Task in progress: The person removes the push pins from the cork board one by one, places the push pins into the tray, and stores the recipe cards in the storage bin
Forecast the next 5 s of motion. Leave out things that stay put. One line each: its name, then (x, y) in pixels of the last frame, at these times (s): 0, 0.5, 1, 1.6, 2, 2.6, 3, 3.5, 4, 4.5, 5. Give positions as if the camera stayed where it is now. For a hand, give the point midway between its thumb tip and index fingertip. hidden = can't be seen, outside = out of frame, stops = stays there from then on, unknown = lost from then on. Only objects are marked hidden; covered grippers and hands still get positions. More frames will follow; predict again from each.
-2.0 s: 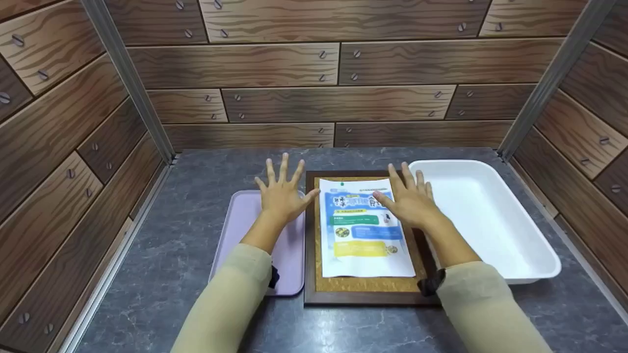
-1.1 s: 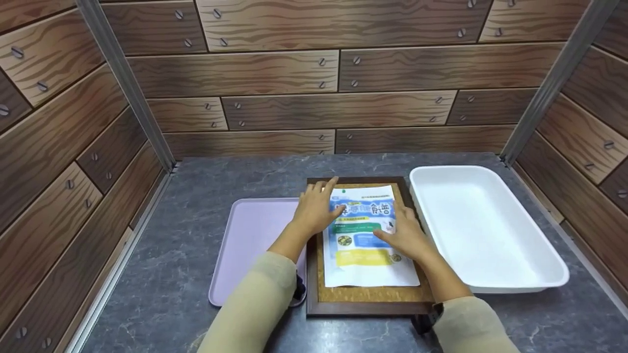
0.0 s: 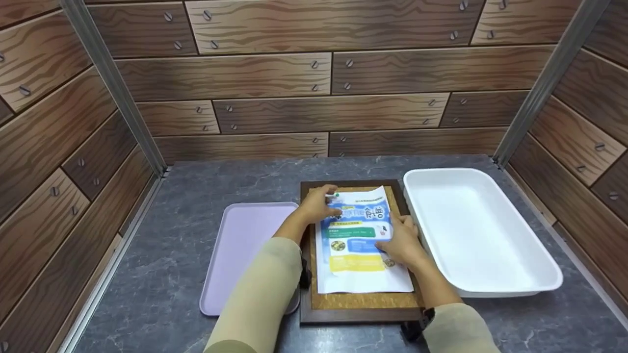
green push pin: (337, 195) (337, 195) (337, 194) (337, 194) (337, 194) (336, 194) (336, 195) (336, 194) (334, 194) (330, 196) (324, 199)

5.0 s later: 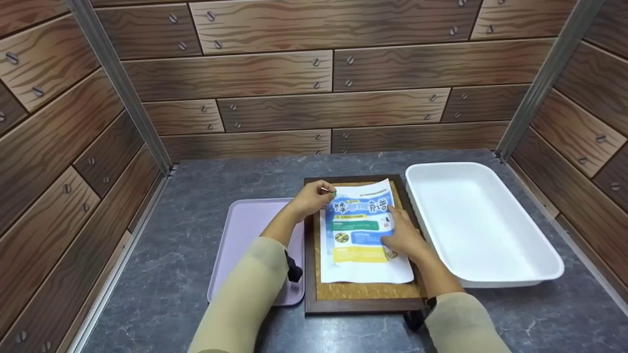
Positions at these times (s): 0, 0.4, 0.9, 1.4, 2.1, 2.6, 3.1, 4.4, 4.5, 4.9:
green push pin: (327, 194) (323, 196) (312, 202) (298, 210) (283, 230) (282, 239) stops
colorful printed recipe card: (364, 231) (364, 228) (376, 225) (403, 216) (444, 217) (465, 220) (475, 221) (471, 229) stops
left hand: (344, 199) (335, 202) (323, 209) (312, 216) (294, 235) (292, 244) (291, 249) (292, 247) stops
right hand: (393, 226) (397, 215) (405, 207) (435, 198) (477, 204) (499, 211) (507, 209) unknown

